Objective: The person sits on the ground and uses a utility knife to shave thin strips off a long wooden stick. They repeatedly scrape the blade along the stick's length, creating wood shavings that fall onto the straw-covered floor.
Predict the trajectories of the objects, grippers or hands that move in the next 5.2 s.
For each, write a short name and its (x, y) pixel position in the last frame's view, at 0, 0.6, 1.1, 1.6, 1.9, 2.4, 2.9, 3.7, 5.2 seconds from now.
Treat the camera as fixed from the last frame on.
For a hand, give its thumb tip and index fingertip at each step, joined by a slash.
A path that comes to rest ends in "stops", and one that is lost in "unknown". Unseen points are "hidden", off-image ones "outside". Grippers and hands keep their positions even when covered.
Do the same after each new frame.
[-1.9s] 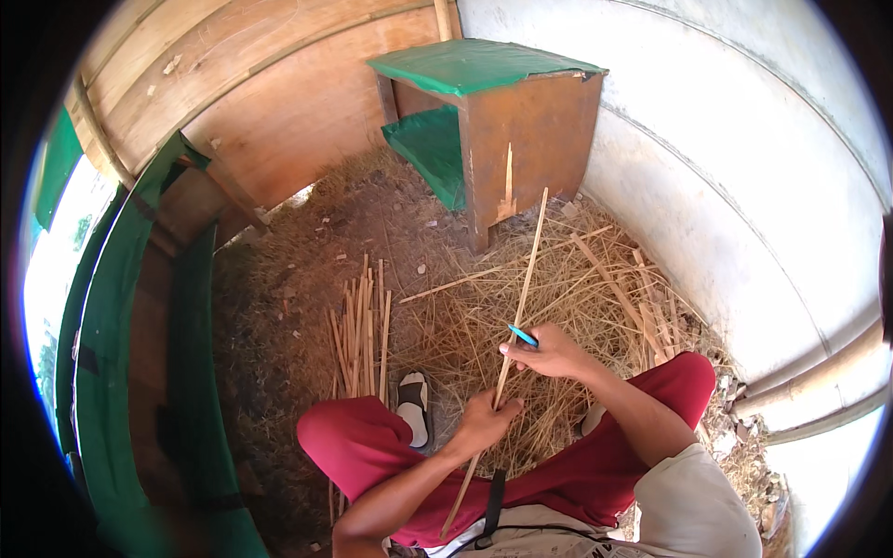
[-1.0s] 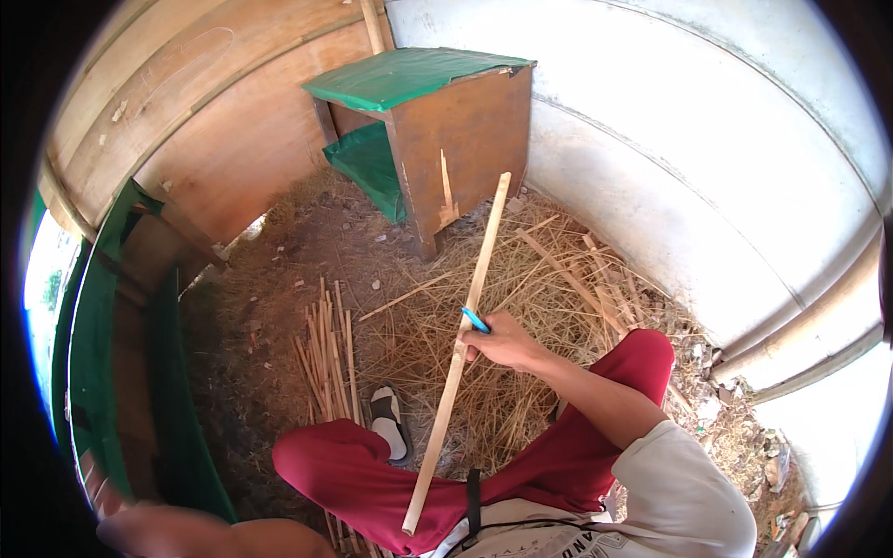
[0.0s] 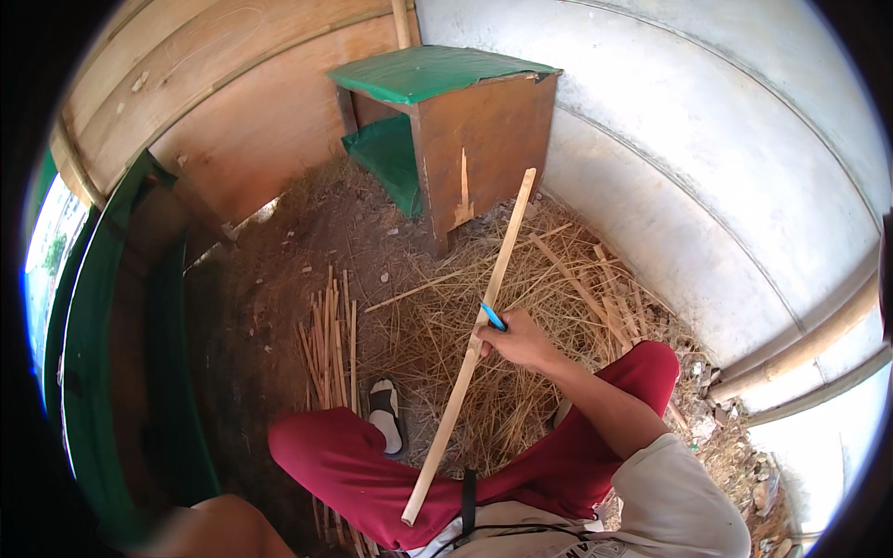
long flat wooden stick: (473, 347) (469, 348) (457, 350) (452, 355) (448, 370) (449, 391) (446, 427) (405, 462) (439, 394)
blue utility knife: (495, 319) (491, 315) (478, 315) (492, 319) (498, 338) (492, 349) (506, 326) (527, 318) (483, 350)
right hand: (480, 331)/(482, 340) (476, 328)/(475, 337) (474, 329)/(474, 338) (477, 325)/(489, 337) (500, 345)/(509, 348) (494, 355)/(498, 355) (505, 330)/(506, 331) (523, 324)/(528, 321) (482, 353)/(487, 356)

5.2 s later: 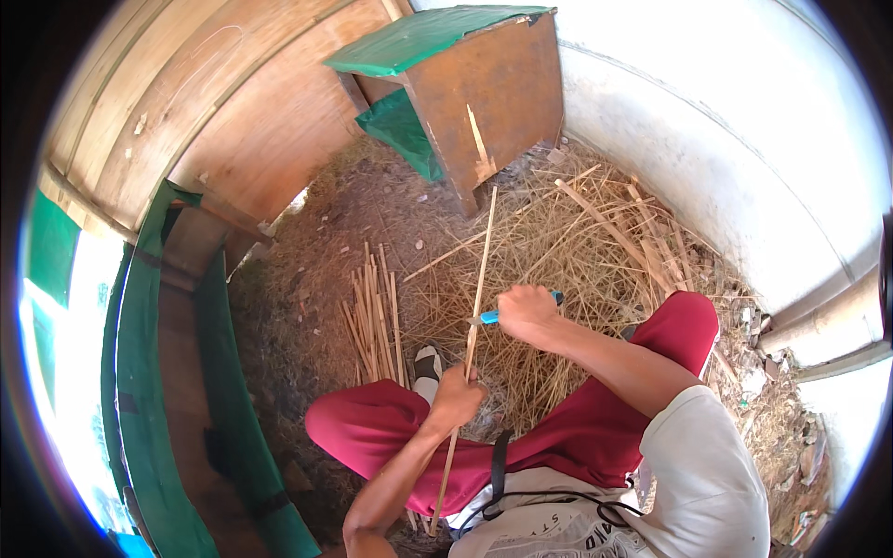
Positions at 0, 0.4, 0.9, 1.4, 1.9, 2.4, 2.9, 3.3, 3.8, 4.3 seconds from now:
long flat wooden stick: (469, 360) (465, 368) (467, 401) (437, 430) (438, 373) (464, 328) (448, 327) (467, 328) (468, 358) (473, 385)
blue utility knife: (511, 311) (506, 312) (539, 280) (580, 270) (534, 252) (501, 295) (502, 294) (498, 303) (505, 299) (527, 279)
left hand: (482, 386)/(470, 385) (476, 396)/(469, 396) (463, 456)/(457, 455) (434, 526)/(414, 529) (452, 418)/(445, 413) (482, 365)/(467, 372) (471, 360)/(449, 365) (485, 383)/(465, 379) (485, 396)/(471, 392) (483, 431)/(468, 430)
right hand: (510, 314)/(516, 316) (509, 308)/(516, 312) (535, 278)/(539, 282) (575, 279)/(579, 276) (536, 261)/(544, 262) (504, 303)/(513, 302) (505, 301)/(515, 300) (504, 310)/(514, 310) (507, 302)/(512, 303) (524, 281)/(528, 284)

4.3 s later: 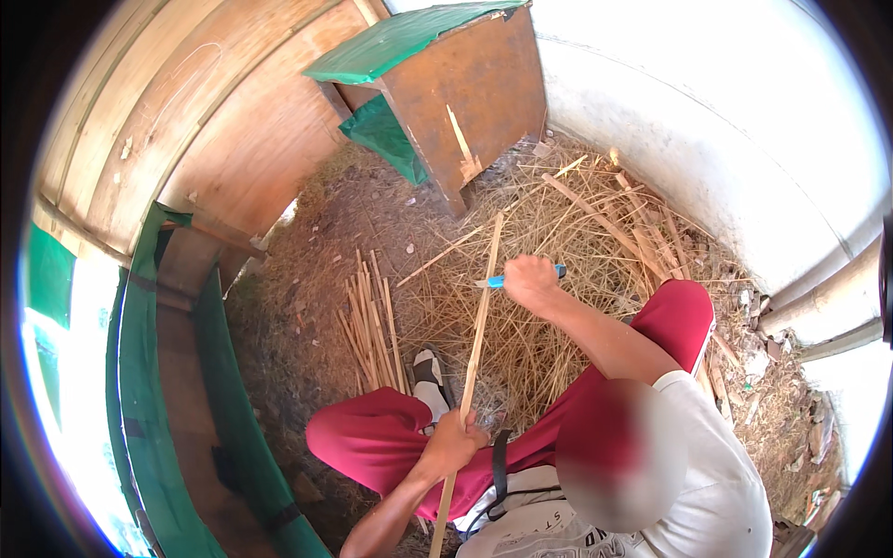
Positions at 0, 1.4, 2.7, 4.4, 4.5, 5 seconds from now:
long flat wooden stick: (469, 388) (412, 424) (461, 341) (436, 399) (440, 384) (460, 354)
blue utility knife: (518, 278) (555, 268) (501, 300) (515, 255) (505, 276) (488, 277)
left hand: (482, 434)/(467, 434) (430, 508)/(406, 509) (490, 397)/(459, 388) (457, 478)/(428, 465) (463, 454)/(433, 442) (483, 411)/(465, 405)
right hand: (515, 280)/(519, 283) (554, 276)/(559, 274) (506, 308)/(512, 303) (522, 272)/(528, 271) (505, 286)/(514, 287) (468, 290)/(469, 298)

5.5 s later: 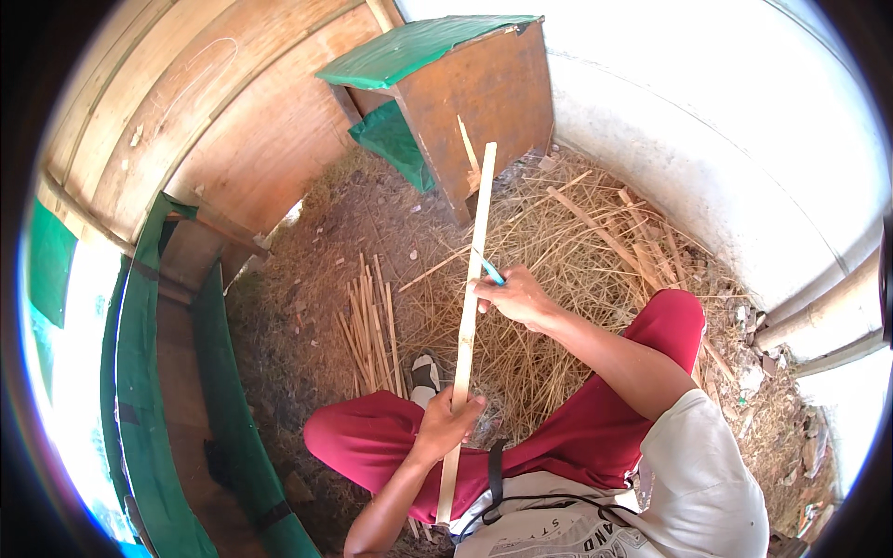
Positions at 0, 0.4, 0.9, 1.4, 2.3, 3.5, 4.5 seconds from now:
long flat wooden stick: (466, 338) (451, 343) (451, 363) (466, 403) (445, 390) (474, 408) (430, 385)
blue utility knife: (495, 275) (490, 304) (493, 314) (536, 275) (521, 270) (532, 290) (525, 259)
left hand: (483, 398)/(473, 406) (464, 394)/(455, 414) (471, 410)/(454, 422) (472, 473)/(453, 477) (457, 442)/(450, 447) (477, 471)/(461, 479) (444, 463)/(422, 465)
right hand: (472, 287)/(475, 297) (484, 321)/(498, 318) (498, 311)/(505, 318) (530, 276)/(533, 279) (523, 284)/(528, 285) (527, 292)/(530, 293) (523, 268)/(530, 267)

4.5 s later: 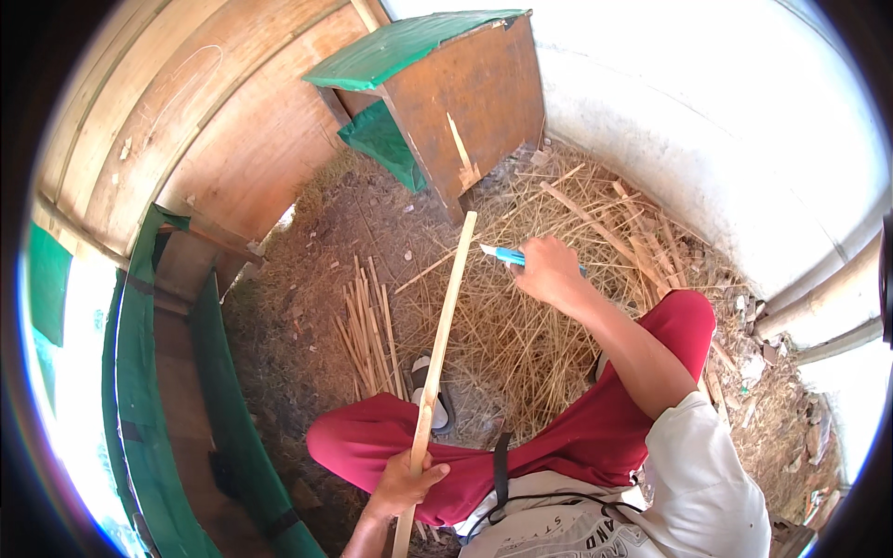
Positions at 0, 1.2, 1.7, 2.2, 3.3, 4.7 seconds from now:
long flat wooden stick: (430, 389) (436, 271) (454, 159) (505, 206) (508, 206) (485, 214)
blue utility knife: (520, 258) (494, 244) (516, 213) (525, 201) (535, 197) (513, 216)
left hand: (447, 467)/(425, 470) (363, 328)/(345, 290) (379, 473)/(393, 456) (372, 462)/(336, 438) (351, 475)/(323, 461) (473, 354)/(446, 313)
right hand: (520, 267)/(526, 266) (490, 259)/(488, 240) (493, 217)/(495, 213) (497, 200)/(494, 211) (504, 193)/(498, 199) (475, 225)/(470, 227)

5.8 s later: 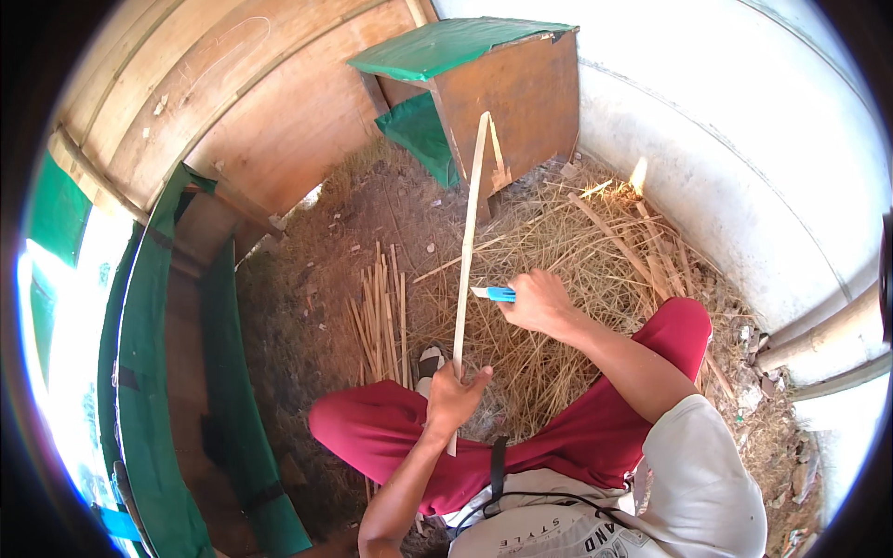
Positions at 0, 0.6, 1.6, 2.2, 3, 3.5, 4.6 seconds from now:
long flat wooden stick: (463, 286) (488, 328) (486, 346) (493, 354) (492, 357) (486, 376) (499, 409)
blue utility knife: (507, 294) (524, 301) (525, 302) (535, 302) (530, 302) (545, 290) (598, 285)
left hand: (488, 370)/(464, 385) (507, 411)/(483, 414) (498, 422)/(480, 422) (498, 418)/(482, 423) (494, 434)/(480, 438) (477, 467)/(458, 470) (424, 545)/(391, 537)
right hand: (506, 300)/(519, 301) (526, 301)/(530, 307) (525, 305)/(529, 307) (530, 302)/(533, 306) (530, 301)/(533, 302) (538, 292)/(542, 293) (585, 286)/(590, 285)

